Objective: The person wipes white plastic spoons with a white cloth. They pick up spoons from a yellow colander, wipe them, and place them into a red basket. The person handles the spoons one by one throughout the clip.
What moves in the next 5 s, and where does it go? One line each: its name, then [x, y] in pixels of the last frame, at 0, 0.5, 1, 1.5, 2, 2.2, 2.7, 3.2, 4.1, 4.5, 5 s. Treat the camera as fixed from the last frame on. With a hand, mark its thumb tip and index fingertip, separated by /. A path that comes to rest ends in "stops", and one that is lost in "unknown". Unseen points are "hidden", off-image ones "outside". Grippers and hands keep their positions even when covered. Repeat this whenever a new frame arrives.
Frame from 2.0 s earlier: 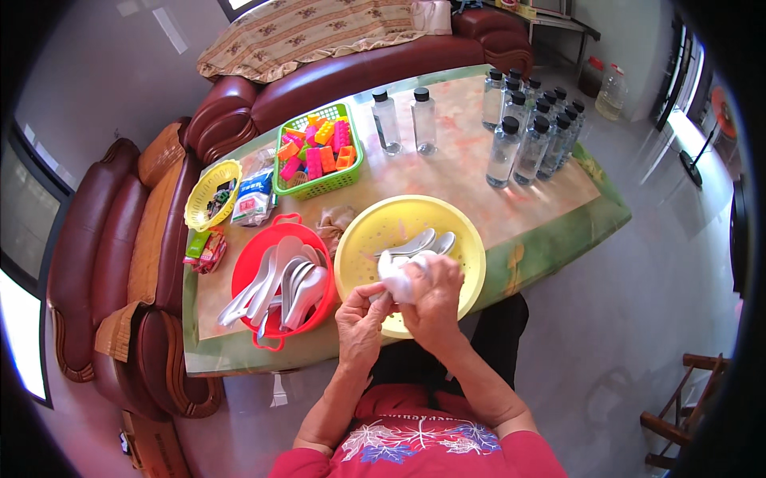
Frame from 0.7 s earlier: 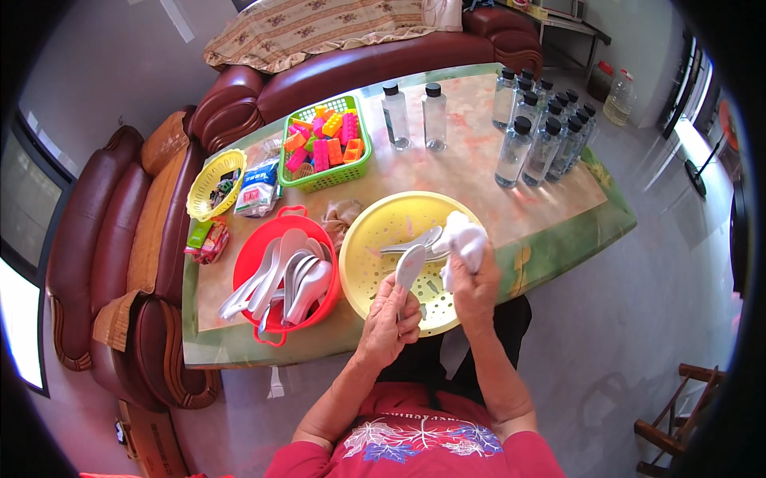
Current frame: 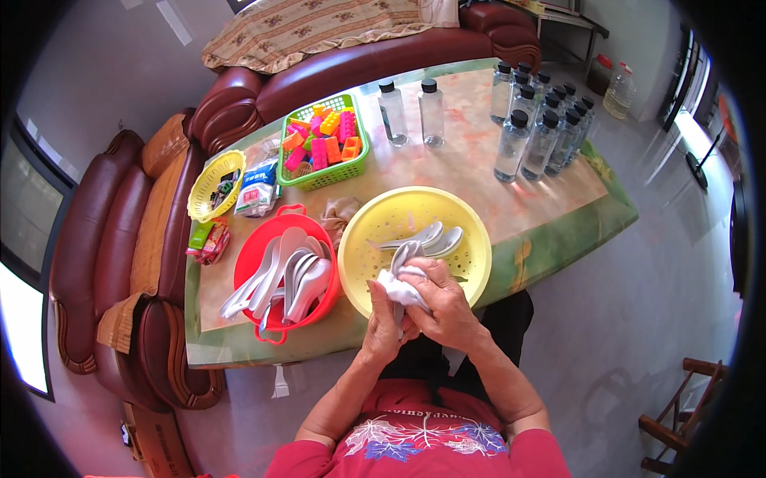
white cloth: [402, 288] [399, 264] [402, 318] [405, 253] [392, 317] [393, 340] [409, 263] [392, 330] [439, 262] [426, 270] [431, 279]
white plastic spoon: [403, 261] [403, 255] [401, 274] [406, 313] [403, 275] [398, 281] [403, 319] [390, 277] [428, 293] [405, 288] [376, 281]
left hand: [370, 283]/[416, 289] [375, 282]/[412, 269] [378, 277]/[409, 269] [391, 280]/[412, 260] [361, 276]/[404, 261] [371, 278]/[401, 262] [390, 283]/[410, 262] [371, 277]/[387, 263] [431, 300]/[433, 304] [412, 293]/[418, 298] [421, 305]/[434, 311]
right hand: [413, 306]/[406, 278] [402, 289]/[408, 269] [403, 335]/[402, 313] [405, 271]/[410, 248] [398, 333]/[392, 305] [396, 355]/[389, 326] [411, 282]/[415, 263] [395, 348]/[395, 326] [432, 271]/[443, 245] [415, 280]/[425, 263] [429, 291]/[426, 267]

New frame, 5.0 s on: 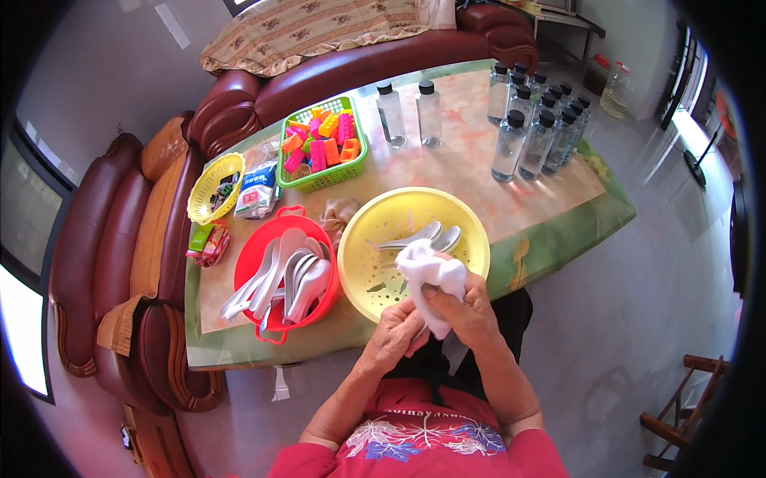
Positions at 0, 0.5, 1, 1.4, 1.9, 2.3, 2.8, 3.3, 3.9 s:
white cloth: [431, 277] [426, 286] [429, 305] [437, 313] [469, 301] [493, 298] [487, 303] [485, 285] [426, 248]
white plastic spoon: [377, 279] [349, 273] [322, 266] [278, 265] hidden hidden hidden hidden hidden
white plastic spoon: [415, 235] [415, 235] [415, 235] [415, 235] [415, 235] [415, 235] [415, 238] [413, 236] [416, 287]
left hand: [421, 303]/[434, 309] [419, 308]/[430, 295] [322, 276]/[324, 267] [283, 277]/[268, 259] [343, 264]/[329, 241] [394, 255]/[397, 239] [391, 257]/[387, 256] [389, 254]/[399, 244] [411, 296]/[422, 279]
right hand: [429, 289]/[427, 265] [431, 280]/[421, 265] [427, 306]/[429, 283] [437, 313]/[439, 293] [469, 301]/[473, 281] [494, 297]/[497, 281] [486, 300]/[488, 284] [485, 284]/[496, 263] [426, 258]/[436, 231]

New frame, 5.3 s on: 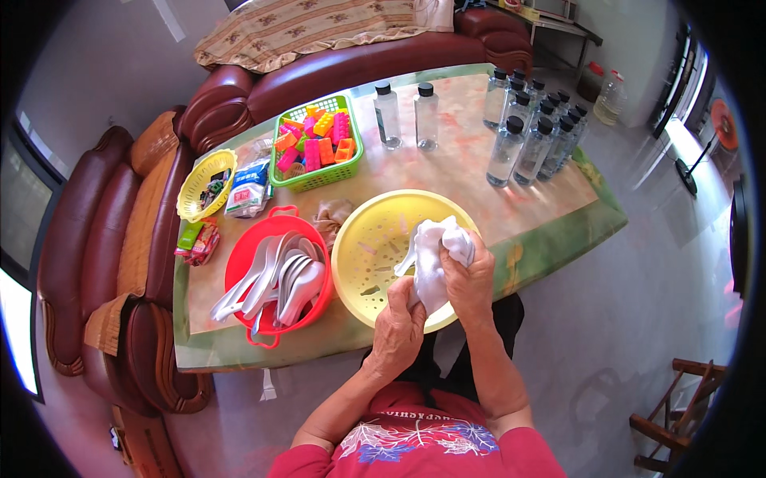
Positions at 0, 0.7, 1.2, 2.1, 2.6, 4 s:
white cloth: [437, 255] [428, 258] [416, 298] [413, 294] [419, 265] [397, 272]
white plastic spoon: [413, 298] [417, 303] [417, 292] [417, 275] [411, 290] [398, 315]
left hand: [421, 303]/[409, 280] [408, 297]/[416, 290] [397, 296]/[411, 289] [387, 290]/[414, 280] [395, 288]/[420, 290] [377, 284]/[406, 267]
right hand: [439, 254]/[445, 234] [431, 272]/[436, 250] [419, 317]/[412, 296] [412, 316]/[409, 292] [415, 279]/[429, 251] [402, 302]/[393, 277]

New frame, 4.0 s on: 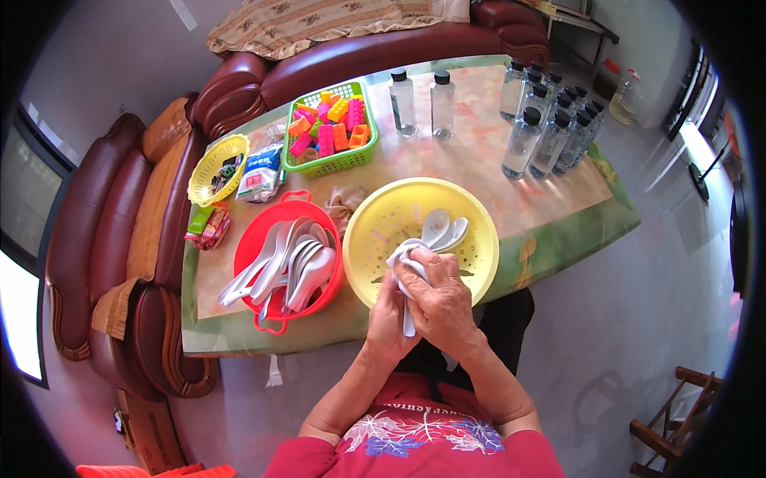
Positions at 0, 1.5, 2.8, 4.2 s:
white cloth: [408, 261] [429, 319] [443, 258] [409, 299]
white plastic spoon: [408, 305] [402, 276] hidden [398, 263]
left hand: [387, 272]/[417, 256] [395, 274]/[411, 267] [419, 290]/[431, 288] [377, 271]/[399, 256]
right hand: [412, 292]/[404, 265] [423, 337]/[421, 314] [460, 237]/[447, 236] [406, 318]/[404, 294]

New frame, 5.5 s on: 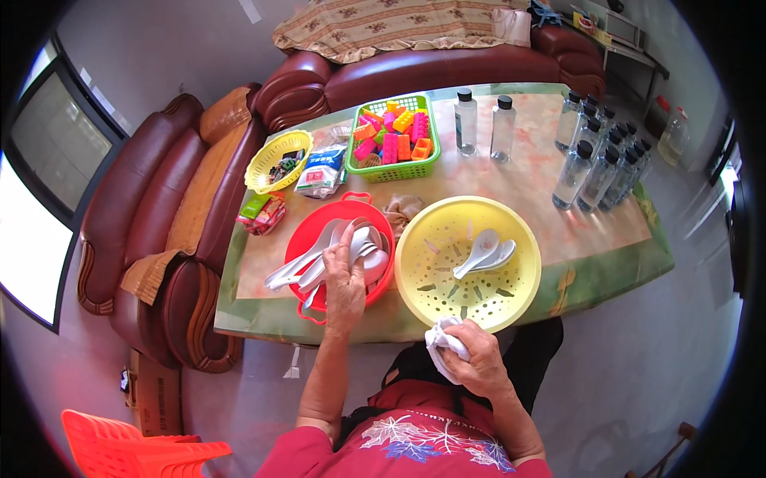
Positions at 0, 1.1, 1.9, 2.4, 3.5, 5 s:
white cloth: [445, 347] [484, 335] [489, 339] [507, 335] [492, 243] [500, 269]
white plastic spoon: [479, 251] [483, 248] [471, 232] [462, 244] [471, 279] [464, 284]
left hand: [362, 257]/[350, 225] [462, 276]/[459, 259] [446, 258]/[446, 258] [437, 272]/[436, 263] [460, 305]/[473, 298] [449, 304]/[456, 294]
right hand: [443, 352]/[445, 333] [481, 339]/[487, 325] [485, 342]/[493, 327] [502, 335]/[510, 320] [483, 250]/[497, 234] [500, 274]/[495, 254]

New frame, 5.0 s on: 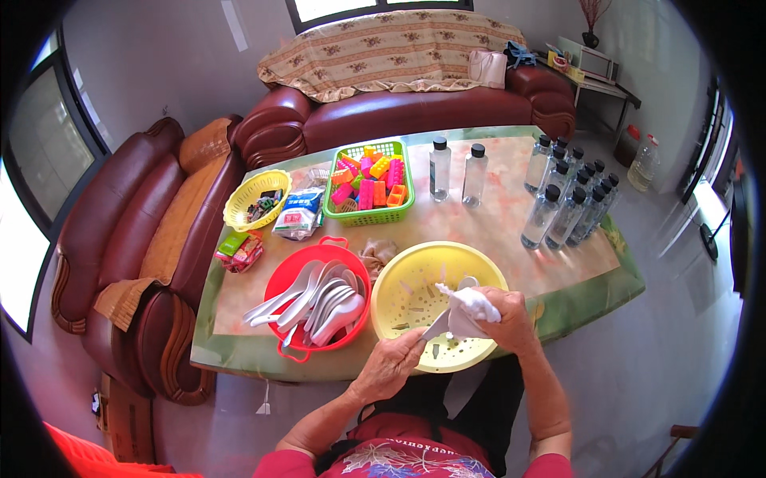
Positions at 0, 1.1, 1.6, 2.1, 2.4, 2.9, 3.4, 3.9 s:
white cloth: [472, 308] [460, 336] [520, 282] [439, 309] [456, 310] [442, 340] [448, 336] [441, 310]
white plastic spoon: [438, 324] hidden [443, 315] [450, 333] [455, 344] [432, 297] [445, 308] [432, 300]
left hand: [424, 342]/[430, 333] [438, 364]/[438, 353] [441, 344]/[446, 333] [442, 346]/[445, 316] [448, 363]/[448, 354] [422, 328]/[431, 324] [430, 341]/[447, 352] [433, 321]/[424, 288]
right hand: [471, 314]/[466, 295] [462, 342]/[459, 319] [518, 284]/[533, 263] [434, 323]/[438, 302] [469, 288]/[457, 296] [442, 329]/[431, 313] [457, 321]/[450, 308] [434, 324]/[443, 306]

